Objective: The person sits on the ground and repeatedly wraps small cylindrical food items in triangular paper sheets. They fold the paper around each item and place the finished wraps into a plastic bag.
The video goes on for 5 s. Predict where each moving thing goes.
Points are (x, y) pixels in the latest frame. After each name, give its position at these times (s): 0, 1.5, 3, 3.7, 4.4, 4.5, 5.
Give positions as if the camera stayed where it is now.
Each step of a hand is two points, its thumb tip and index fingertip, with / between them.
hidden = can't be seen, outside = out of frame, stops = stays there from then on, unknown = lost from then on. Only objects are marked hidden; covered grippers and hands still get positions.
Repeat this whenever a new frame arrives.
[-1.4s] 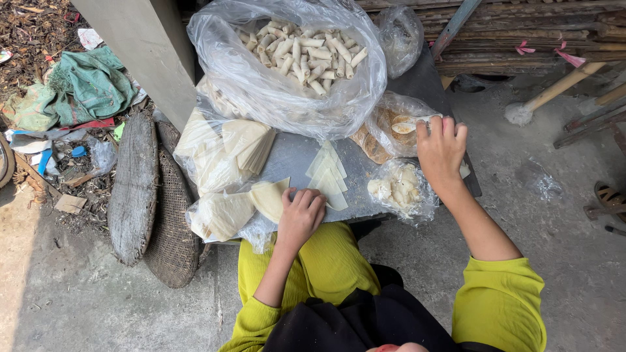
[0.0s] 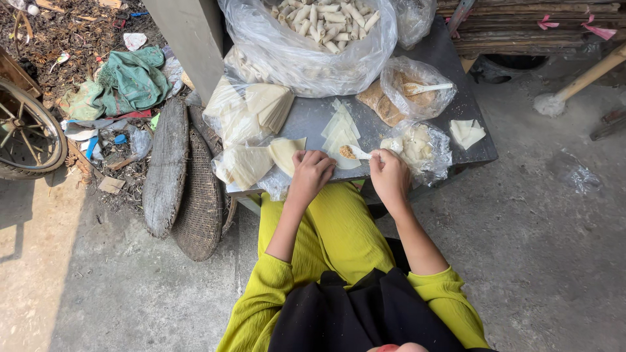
white plastic spoon: (358, 153) (365, 153) (427, 101) stops
left hand: (332, 169)/(333, 163) (335, 169)/(337, 158) (336, 169)/(338, 161) (336, 166)/(337, 160) (339, 150)/(337, 147) stops
right hand: (374, 156)/(375, 154) (380, 161)/(379, 155) (358, 163)/(361, 159) (345, 169)/(344, 155) (345, 148)/(346, 146) (346, 150)/(347, 146) (347, 149)/(352, 147)

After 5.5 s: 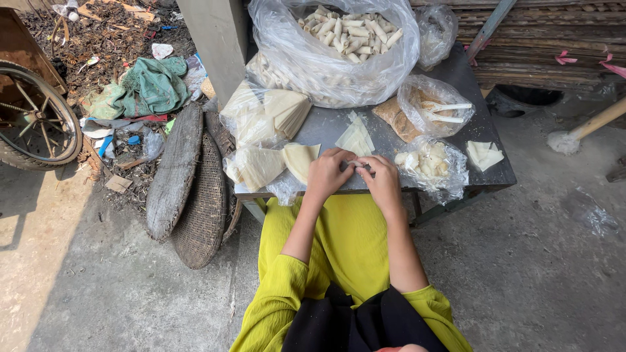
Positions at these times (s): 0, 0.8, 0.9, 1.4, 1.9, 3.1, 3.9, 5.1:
triangular pastry wrapper: (355, 161) (356, 152) (355, 153) (354, 151) (355, 152) (355, 146) (360, 150) (356, 151)
left hand: (351, 165)/(352, 158) (351, 160)/(351, 154) (351, 160)/(351, 155) (350, 158)/(350, 152) (350, 157)/(350, 151) (352, 152)/(350, 146) (356, 155)/(356, 147) (354, 157)/(353, 148)
right hand: (359, 167)/(359, 159) (360, 157)/(359, 153) (359, 158)/(359, 152) (359, 160)/(360, 150) (361, 157)/(360, 147) (358, 151)/(357, 140) (362, 155)/(364, 144) (362, 161)/(362, 149)

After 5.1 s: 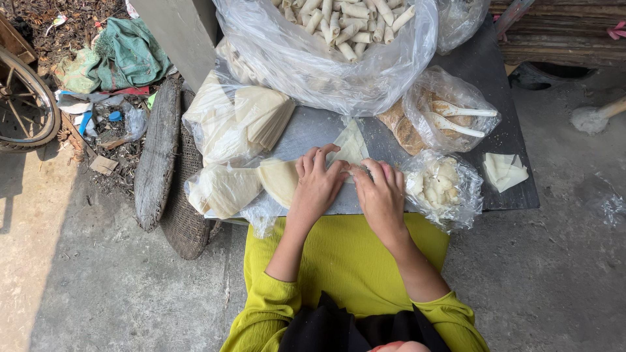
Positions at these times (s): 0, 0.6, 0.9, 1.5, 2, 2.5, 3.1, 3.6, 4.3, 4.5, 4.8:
white plastic spoon: (457, 127) (457, 127) (457, 127) (458, 115) (460, 120) (452, 154) (400, 171) (405, 185) (367, 199) (353, 204) (351, 204)
triangular pastry wrapper: (348, 170) (539, 112) hidden hidden hidden hidden hidden hidden hidden hidden hidden
triangular pastry wrapper: (350, 150) (350, 150) (350, 150) (350, 150) (350, 150) (350, 150) (350, 150) (358, 164) (336, 206) stops
left hand: (346, 177)/(345, 167) (337, 174)/(341, 160) (341, 179)/(343, 169) (339, 181)/(344, 167) (343, 180)/(346, 166) (347, 177)/(348, 170) (338, 172)/(333, 156) (342, 171)/(341, 151) (324, 227)/(323, 208) (323, 230)/(323, 210) (323, 218)/(323, 214)
right hand: (356, 182)/(355, 168) (531, 118)/(565, 105) (391, 164)/(391, 152) (471, 131)/(471, 115) (487, 124)/(479, 119) (480, 166)/(472, 160) (424, 182)/(419, 175) (431, 202)/(424, 193) (394, 208)/(386, 201) (378, 211)/(371, 204) (380, 215)/(371, 204)

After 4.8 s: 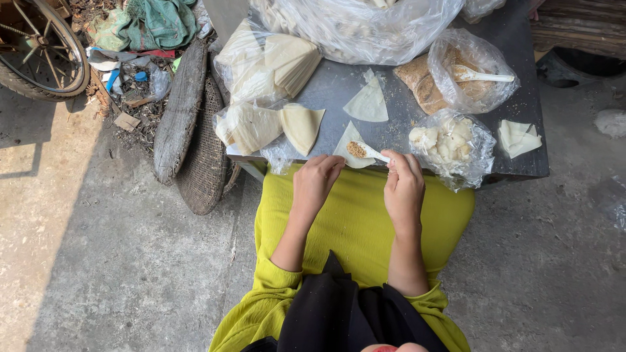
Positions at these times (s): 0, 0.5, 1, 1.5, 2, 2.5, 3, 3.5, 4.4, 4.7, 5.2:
white plastic spoon: (368, 152) (370, 149) (370, 149) (495, 82) (492, 110) (473, 123) stops
left hand: (340, 164)/(340, 161) (342, 164)/(341, 161) (343, 165)/(343, 152) (344, 172)/(348, 154) (346, 172)/(350, 158) (346, 170)/(349, 157) (345, 172)/(348, 159) (346, 158)/(345, 154) (346, 144)/(349, 141) (349, 144)/(347, 140) (352, 146)/(349, 144)
right hand: (394, 164)/(386, 152) (393, 163)/(385, 151) (394, 162)/(387, 150) (518, 97)/(516, 89) (450, 124)/(458, 99) (379, 172)/(380, 162) (361, 168)/(364, 152) (355, 158)/(356, 151) (358, 144)/(361, 143) stops

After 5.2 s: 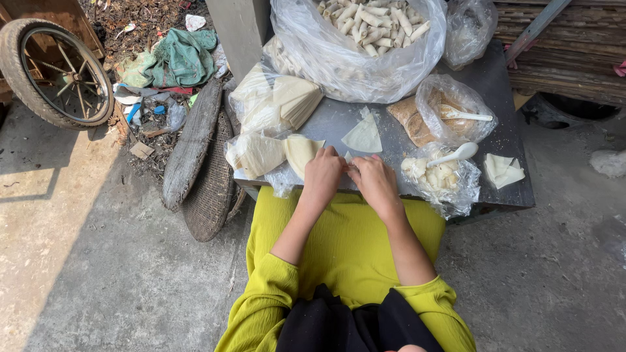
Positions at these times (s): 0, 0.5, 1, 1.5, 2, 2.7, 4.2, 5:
white plastic spoon: (457, 154) (457, 154) (457, 154) (457, 154) (457, 154) (464, 146) (463, 126) (494, 140)
triangular pastry wrapper: (348, 162) (347, 153) (346, 153) (344, 150) (349, 154) hidden hidden hidden
triangular pastry wrapper: (364, 134) (364, 134) (364, 134) (364, 134) (364, 134) (364, 134) (376, 124) (372, 131)
left hand: (345, 168)/(343, 166) (343, 161)/(343, 156) (343, 162)/(342, 154) (343, 162)/(345, 148) (343, 161)/(346, 151) (372, 5)/outside (366, 129)/(366, 125) (366, 133)/(366, 132)
right hand: (351, 170)/(355, 167) (350, 164)/(349, 155) (350, 161)/(350, 152) (353, 155)/(351, 144) (408, 156)/(404, 143) (435, 165)/(437, 153) (482, 125)/(470, 124) (526, 155)/(517, 149)

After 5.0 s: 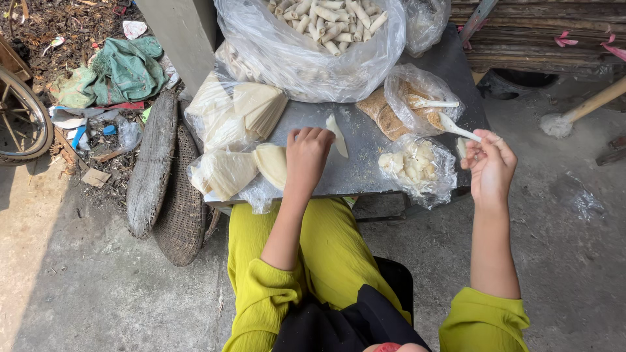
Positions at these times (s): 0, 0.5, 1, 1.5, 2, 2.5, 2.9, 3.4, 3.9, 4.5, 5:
white plastic spoon: (456, 128) (378, 182) (341, 184) (340, 184) (341, 180) (428, 119) (423, 128) stops
triangular pastry wrapper: (336, 136) (325, 173) (321, 178) (320, 177) (319, 177) (323, 176) (324, 176) (323, 174) (317, 167) (317, 166) (319, 162)
left hand: (331, 139)/(330, 137) (313, 194)/(318, 187) (307, 197)/(306, 194) (306, 197)/(304, 193) (306, 195)/(307, 189) (314, 198)/(317, 186) (315, 199)/(317, 189) (315, 198)/(316, 189) (310, 184)/(311, 179) (313, 186)/(313, 178) (315, 173)/(314, 170)
right hand: (487, 139)/(478, 134) (414, 196)/(407, 189) (367, 197)/(359, 190) (368, 195)/(360, 189) (369, 193)/(363, 185) (455, 127)/(451, 121) (429, 139)/(448, 112) (341, 196)/(343, 183) (321, 187)/(322, 176) (324, 181)/(322, 173) (321, 176)/(322, 169)

